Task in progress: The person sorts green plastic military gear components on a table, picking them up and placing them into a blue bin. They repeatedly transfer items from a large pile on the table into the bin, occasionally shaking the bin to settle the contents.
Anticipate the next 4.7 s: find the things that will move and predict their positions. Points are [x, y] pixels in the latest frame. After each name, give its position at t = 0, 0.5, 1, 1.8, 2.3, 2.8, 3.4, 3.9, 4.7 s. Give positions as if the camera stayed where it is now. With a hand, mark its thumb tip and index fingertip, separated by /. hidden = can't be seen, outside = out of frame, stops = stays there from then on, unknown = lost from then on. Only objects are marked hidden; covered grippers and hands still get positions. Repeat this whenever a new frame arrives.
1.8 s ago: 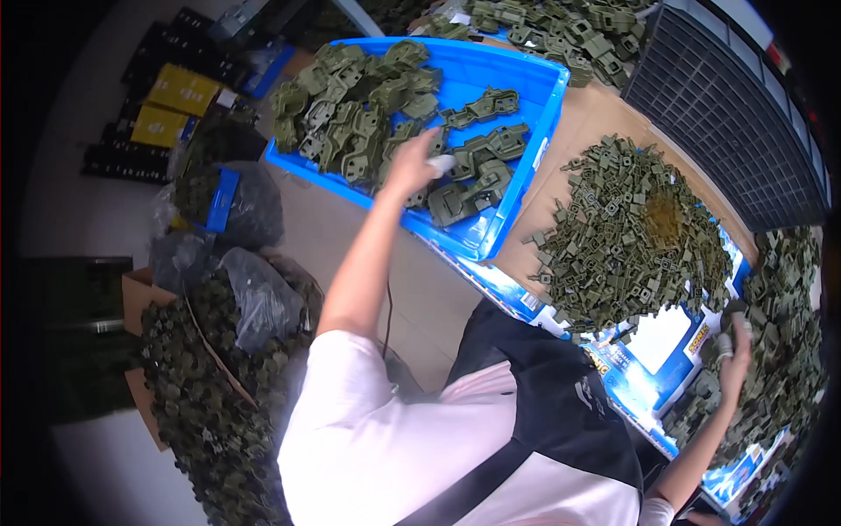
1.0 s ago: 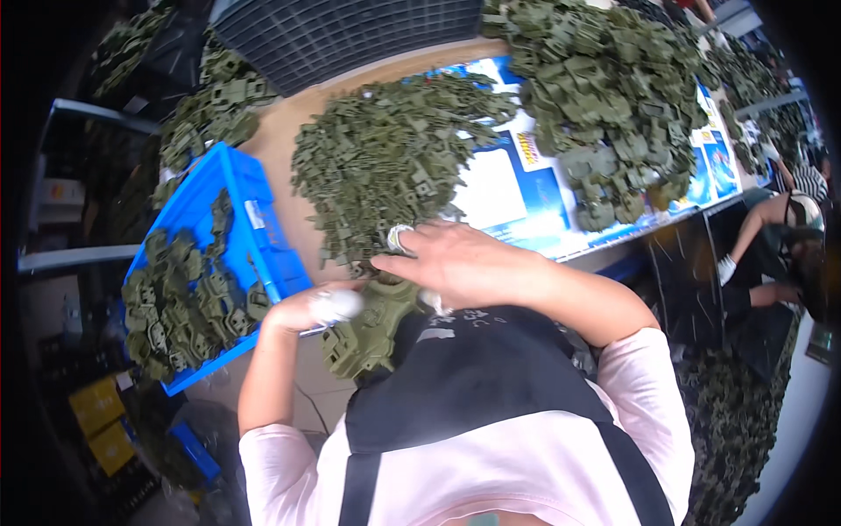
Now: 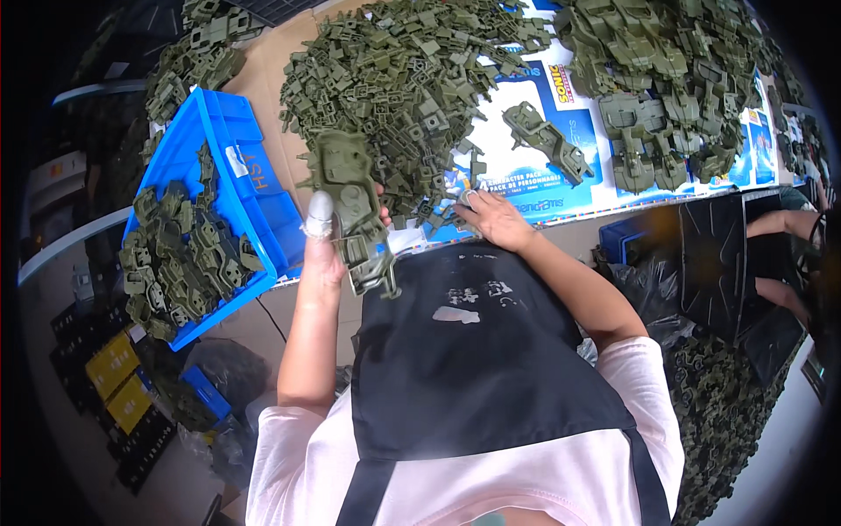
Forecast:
green toy car body shell: [548, 142] [548, 142] [548, 142] [548, 142] [548, 142] [548, 142] [544, 136] [403, 168] [414, 197]
green toy car chassis: [352, 210] [397, 235] [404, 243] [373, 203] [420, 235] [422, 237] [377, 191] [387, 182] [406, 207]
small green plastic insert: hidden hidden hidden [481, 140] [439, 254] [439, 260] hidden hidden hidden
left hand: [317, 192]/[369, 183] [403, 216]/[415, 183] [423, 240]/[433, 204] [350, 164]/[389, 167] [424, 181]/[442, 180] [429, 183]/[442, 181] [340, 161]/[390, 158] [410, 177]/[360, 132] [380, 211]/[291, 143]
right hand: [473, 226]/[459, 207] [493, 228]/[483, 210] [470, 224]/[458, 208] [489, 168]/[481, 159] [489, 264]/[447, 252] [483, 265]/[449, 260] [543, 169]/[542, 124] [440, 229]/[451, 151] [468, 221]/[465, 154]

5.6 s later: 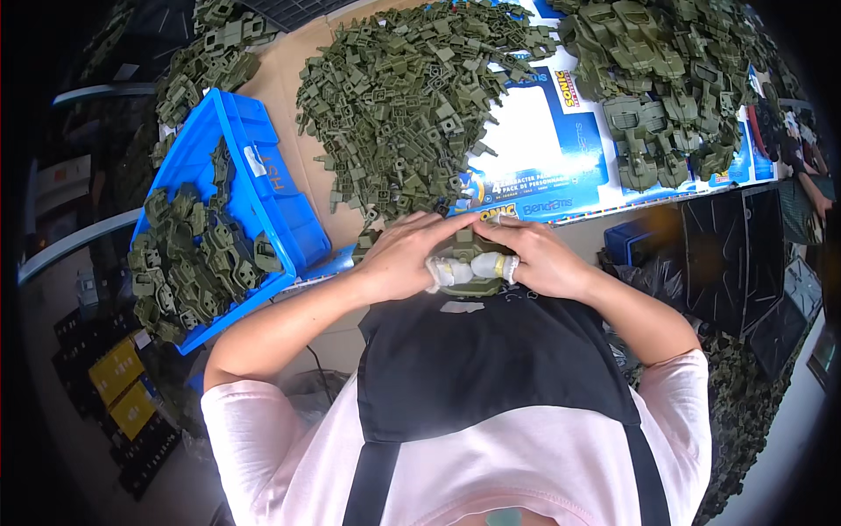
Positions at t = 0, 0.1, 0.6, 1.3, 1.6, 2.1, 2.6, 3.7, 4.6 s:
blue plastic bin: [223, 217] [223, 217] [223, 217] [223, 217] [223, 217] [223, 217] [223, 217] [235, 235] [247, 228]
green toy car body shell: [440, 247] [438, 251] [456, 232] [448, 197] [485, 237] [562, 250] hidden hidden hidden
green toy car chassis: hidden hidden hidden [445, 214] [487, 234] [539, 262] hidden hidden hidden
heap of green toy car shells: [195, 260] [195, 260] [195, 260] [195, 260] [195, 260] [195, 260] [195, 260] [177, 277] [199, 279]
left hand: [449, 266]/[472, 210] [451, 272]/[474, 213] [434, 275]/[417, 202] [457, 243]/[385, 141] [465, 246]/[466, 183] [493, 274]/[474, 174] [308, 190]/[273, 159] [195, 359]/[199, 369] [218, 361]/[219, 360]
right hand: [496, 259]/[476, 220] [492, 262]/[476, 223] [447, 266]/[432, 188] [472, 206]/[482, 112] [501, 254]/[478, 175] [573, 274]/[585, 224] [748, 171]/[751, 176] [285, 205]/[296, 151] [337, 123]/[329, 104]

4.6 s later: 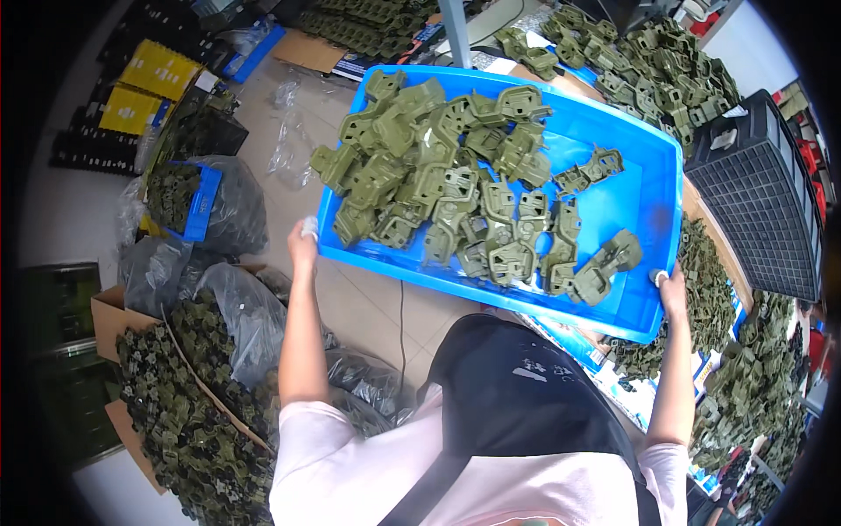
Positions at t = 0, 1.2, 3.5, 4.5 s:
blue plastic bin: [506, 197] [430, 152] [458, 30] outside
heap of green toy car shells: [453, 178] [384, 125] [560, 151] [448, 82]
left hand: [309, 223]/[306, 220] [154, 140]/[151, 135] unknown
right hand: [660, 274]/[663, 253] [585, 280]/[609, 248] [664, 224]/[669, 205] [393, 237]/[374, 167]

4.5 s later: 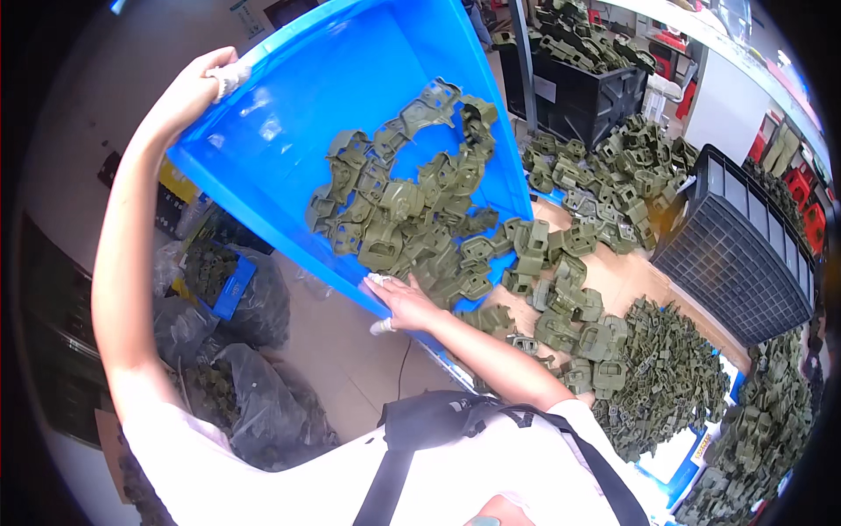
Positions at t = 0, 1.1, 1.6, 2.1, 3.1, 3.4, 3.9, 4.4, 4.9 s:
blue plastic bin: [361, 158] [434, 200] stops
heap of green toy car shells: [427, 217] [502, 301] stops
green toy car chassis: hidden hidden hidden hidden [597, 399] [658, 434] [678, 475] stops
green toy car body shell: hidden hidden hidden hidden hidden [546, 240] [587, 399] [593, 428] [634, 426]
small green plastic insert: hidden hidden hidden hidden hidden hidden hidden [671, 448] [696, 441]
left hand: [245, 71]/[230, 80] [220, 191]/[146, 175] [439, 381]/[417, 351] [491, 374]/[488, 342] [526, 250]/[565, 237] [565, 266]/[564, 238] [625, 400]/[623, 394] [641, 419]/[635, 407] [658, 440]/[683, 424]
right hand: [379, 334]/[369, 280] [544, 404]/[538, 370] [545, 398]/[535, 363] [532, 352]/[532, 326] [600, 408]/[603, 384] [650, 458]/[662, 446] [647, 461]/[656, 451] [668, 460]/[674, 449] [686, 456]/[700, 444]

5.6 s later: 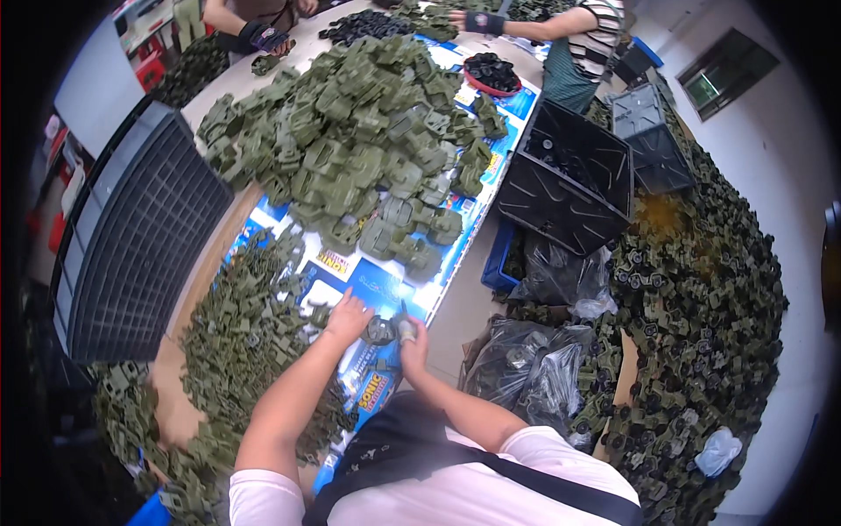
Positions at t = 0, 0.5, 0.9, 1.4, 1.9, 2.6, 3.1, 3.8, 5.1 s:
green toy car chassis: [373, 329] [373, 329] [373, 329] [360, 366] [356, 353] stops
green toy car body shell: [323, 317] [302, 351] [296, 393] [329, 281] stops
small green plastic insert: [403, 316] [359, 310] [321, 303] [384, 324] [381, 288] [394, 284] [378, 288] [298, 432] hidden
green toy car chassis: hidden hidden hidden hidden hidden hidden outside [309, 469] [314, 469]
left hand: [359, 317]/[368, 308] [297, 354]/[305, 344] [288, 404]/[285, 393] [351, 393]/[341, 362] [253, 497]/[224, 490] [220, 523]/outside outside [295, 455]/[274, 425] [306, 451]/[283, 426]
right hand: [406, 332]/[407, 318] [364, 322]/[360, 309] [332, 315]/[322, 296] [387, 321]/[380, 320] [390, 294]/[385, 288] [400, 289]/[396, 283] [391, 296]/[381, 286] [327, 427]/[300, 430] [326, 439]/[310, 430]

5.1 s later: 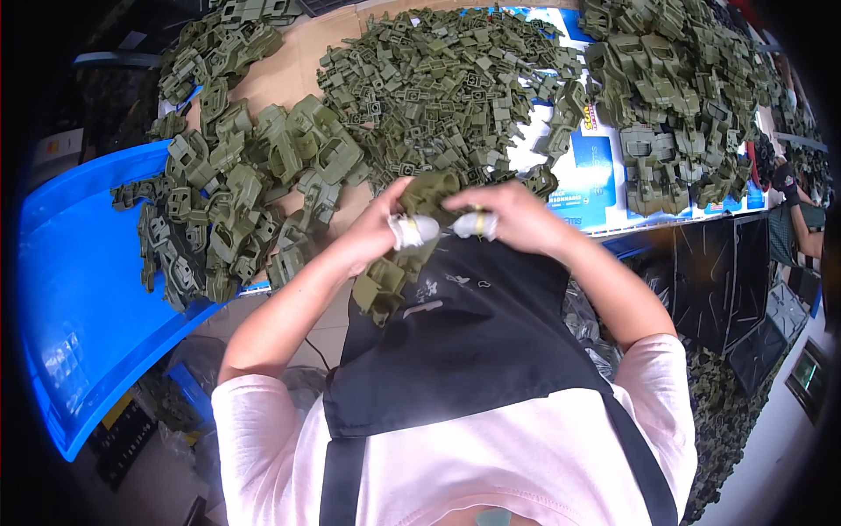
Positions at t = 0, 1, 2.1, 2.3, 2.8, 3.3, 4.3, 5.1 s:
green toy car body shell: [564, 121] [564, 121] [414, 172] [378, 172] [430, 242] [435, 243] [438, 196] [466, 233]
green toy car chassis: [405, 243] [427, 242] [409, 194] [371, 187] [405, 225] [433, 258] hidden [468, 254]
left hand: [425, 219]/[420, 175] [436, 205]/[429, 184] [429, 182]/[381, 143] [383, 178]/[365, 150] [451, 269]/[460, 192] [426, 278]/[439, 175] [423, 247]/[377, 160] [430, 270]/[398, 167]
right hand: [463, 229]/[453, 205] [476, 280]/[444, 272] [453, 240]/[465, 166] [451, 224]/[462, 151] [485, 258]/[466, 207] [485, 259]/[477, 213] [463, 225]/[461, 144] [525, 269]/[538, 203]

